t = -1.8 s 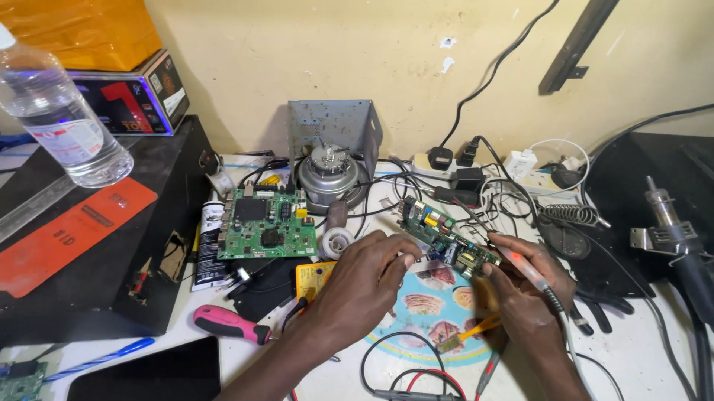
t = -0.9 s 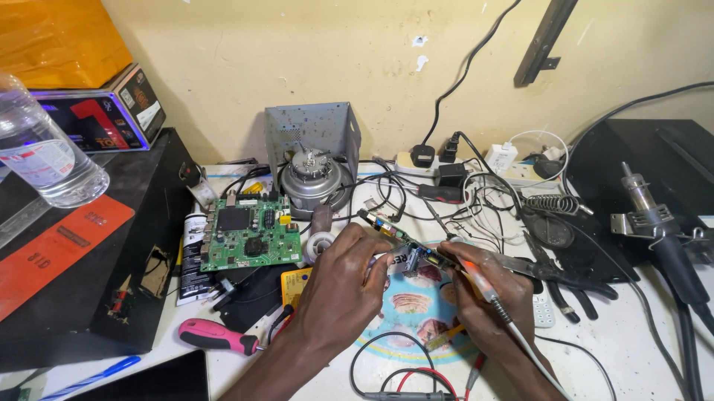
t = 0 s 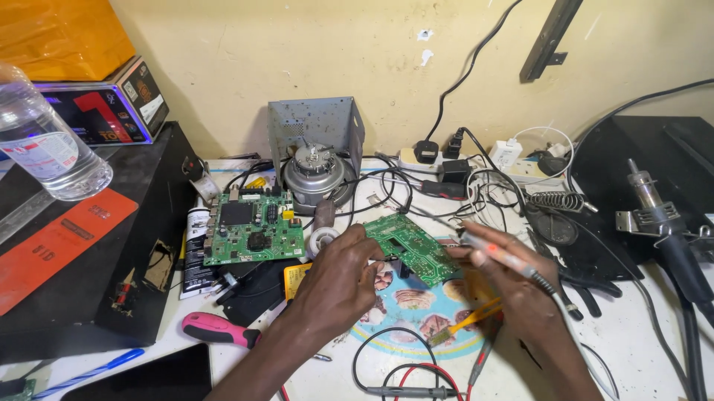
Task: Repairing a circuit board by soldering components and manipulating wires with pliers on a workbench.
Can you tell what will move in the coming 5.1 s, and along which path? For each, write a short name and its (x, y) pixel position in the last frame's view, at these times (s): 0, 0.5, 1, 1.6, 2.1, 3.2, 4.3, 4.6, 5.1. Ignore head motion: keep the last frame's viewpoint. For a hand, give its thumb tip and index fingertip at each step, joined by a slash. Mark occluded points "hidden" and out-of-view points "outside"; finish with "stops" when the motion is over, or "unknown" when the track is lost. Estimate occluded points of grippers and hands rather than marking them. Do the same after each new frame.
soldering iron with clear handle: (482, 245) (501, 249) (494, 259) (492, 265) (494, 263) (496, 260) stops
left hand: (365, 272)/(382, 259) (372, 279)/(383, 275) (374, 280)/(381, 280) (373, 279)/(379, 281) (373, 279)/(379, 282) (368, 281)/(378, 279) (375, 275)/(385, 276) (383, 274)/(384, 275) (378, 280)/(383, 285)
right hand: (470, 257)/(466, 222) (498, 241)/(490, 238) (495, 265)/(486, 252) (497, 275)/(487, 253) (498, 270)/(489, 253) (500, 266)/(493, 251) (502, 259)/(496, 254) stops

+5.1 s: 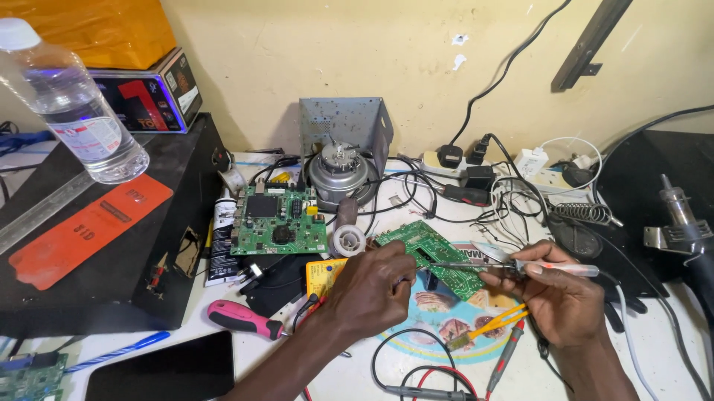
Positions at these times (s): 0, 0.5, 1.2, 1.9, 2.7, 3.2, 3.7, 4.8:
green circuit board with yellow transformers: (431, 257) (428, 259) (432, 259) (432, 246) (417, 254) stops
soldering iron with clear handle: (523, 266) (520, 269) (483, 274) (485, 271) (493, 267) stops
left hand: (401, 282)/(406, 287) (397, 282)/(403, 288) (399, 281)/(412, 276) (409, 254)/(403, 244) (398, 252)/(390, 244) (399, 252)/(389, 244) (399, 252)/(383, 232) (399, 254)/(388, 224)
right hand: (531, 270)/(521, 263) (527, 272)/(518, 264) (450, 318)/(453, 254) (445, 281)/(458, 244) (502, 269)/(497, 263) (502, 273)/(498, 269) (498, 273)/(492, 269) (504, 275)/(499, 266)

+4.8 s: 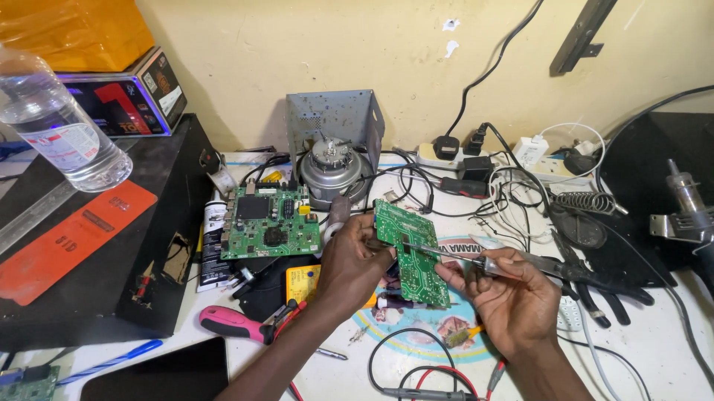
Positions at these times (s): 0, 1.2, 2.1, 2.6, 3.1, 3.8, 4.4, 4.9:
green circuit board with yellow transformers: (411, 253) (409, 254) (417, 258) (420, 256) (421, 203) (463, 189) (447, 200) (447, 200)
soldering iron with clear handle: (491, 264) (485, 267) (507, 254) (544, 257) (649, 242) (690, 245) (677, 239) (674, 234)
left hand: (393, 249)/(382, 218) (388, 251)/(372, 223) (386, 257)/(378, 218) (386, 232)/(389, 219) (406, 201)/(394, 173) (445, 218)/(458, 198) (409, 208)/(415, 191) (369, 249)/(384, 260)
right hand: (502, 268)/(497, 259) (496, 272)/(485, 263) (522, 258)/(511, 249) (532, 248)/(529, 247) (646, 232)/(654, 233) outside (697, 231)/(702, 242) (684, 227)/(697, 236)

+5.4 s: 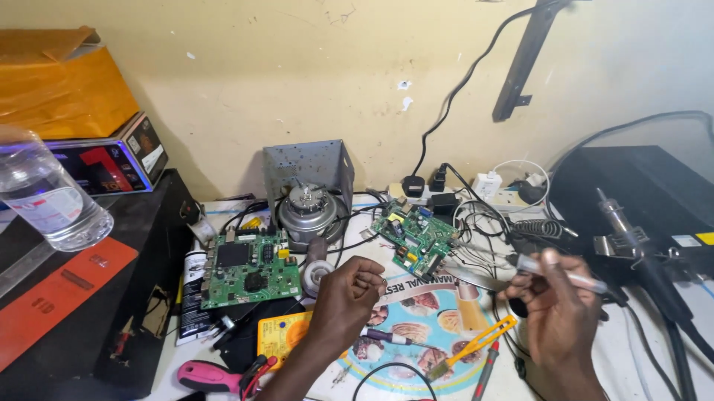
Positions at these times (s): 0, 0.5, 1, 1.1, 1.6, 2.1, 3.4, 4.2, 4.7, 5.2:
soldering iron with clear handle: (530, 264) (468, 281) (468, 287) (467, 287) (464, 288) (467, 286) (511, 275) (492, 271) (473, 274) (467, 273)
tiny electronic component: hidden (375, 277) (376, 279) (376, 278) (375, 275) (376, 276) hidden hidden (374, 264) (375, 262)
left hand: (384, 288)/(384, 275) (371, 270)/(376, 265) (373, 272)/(376, 267) (373, 272)/(376, 268) (373, 273)/(376, 270) (373, 273)/(376, 270) (372, 287)/(387, 272) (373, 272)/(379, 276) (372, 262)/(368, 253) (371, 262)/(365, 251)
right hand: (548, 255)/(545, 261) (478, 288)/(474, 275) (476, 297)/(479, 284) (477, 297)/(480, 283) (469, 303)/(475, 285) (475, 299)/(478, 282) (527, 266)/(532, 270) (502, 273)/(502, 265) (483, 286)/(484, 271) (480, 278)/(477, 269)

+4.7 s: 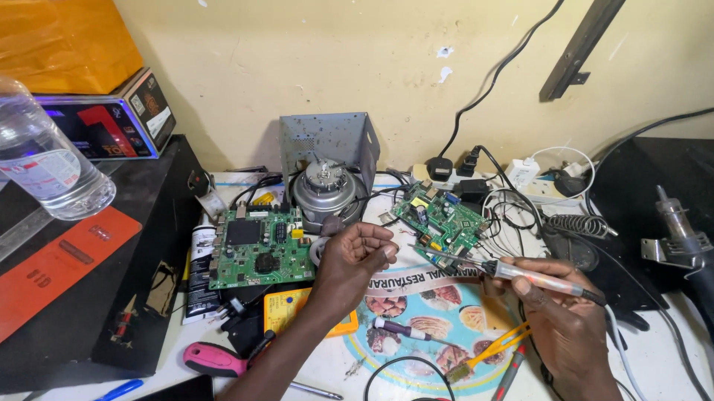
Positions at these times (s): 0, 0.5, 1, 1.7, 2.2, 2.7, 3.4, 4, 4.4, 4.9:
soldering iron with clear handle: (508, 271) (500, 268) (496, 269) (536, 265) (550, 271) (517, 293) (500, 285) (494, 287) stops
tiny electronic component: (396, 252) (397, 250) (397, 249) hidden hidden hidden (397, 274) stops
left hand: (394, 250)/(390, 238) (394, 249)/(387, 236) (392, 249)/(387, 237) (394, 252)/(389, 240) (392, 266)/(401, 255) (386, 290)/(394, 291) (396, 271)/(388, 259) stops
right hand: (519, 286)/(520, 268) (515, 276)/(511, 265) (511, 272)/(508, 270) (556, 265)/(547, 269) (569, 273)/(565, 271) (522, 299)/(522, 285) (513, 298)/(518, 281) (507, 298)/(510, 282) (498, 294)/(503, 281) (497, 293)/(503, 284)

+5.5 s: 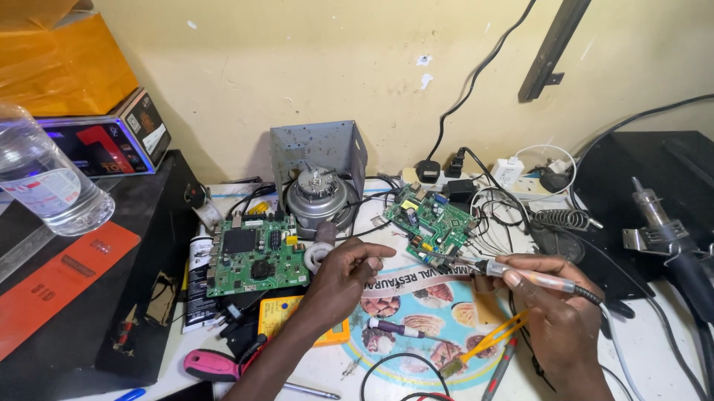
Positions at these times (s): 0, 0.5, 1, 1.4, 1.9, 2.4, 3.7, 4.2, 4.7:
soldering iron with clear handle: (498, 270) (514, 265) (517, 264) (509, 263) (491, 272) (491, 273) (506, 267) (480, 276) (465, 285)
small purple and white screwdriver: (397, 329) (397, 329) (403, 340) stops
tiny electronic component: hidden hidden hidden hidden (389, 272) (391, 273) (387, 271) (381, 262) (380, 260)
left hand: (375, 255)/(394, 255) (381, 280)/(396, 275) (366, 315)/(374, 333) (390, 280)/(388, 276) (389, 273)/(388, 269) (392, 274)/(392, 269) (388, 273)/(386, 261) (377, 266)/(379, 253) (378, 263)/(373, 251)
right hand: (510, 275)/(515, 267) (526, 268)/(529, 261) (532, 268)/(533, 260) (527, 266)/(525, 259) (508, 262)/(502, 265) (503, 261)/(498, 265) (523, 258)/(537, 269) (491, 285)/(501, 282) (473, 294)/(478, 287)

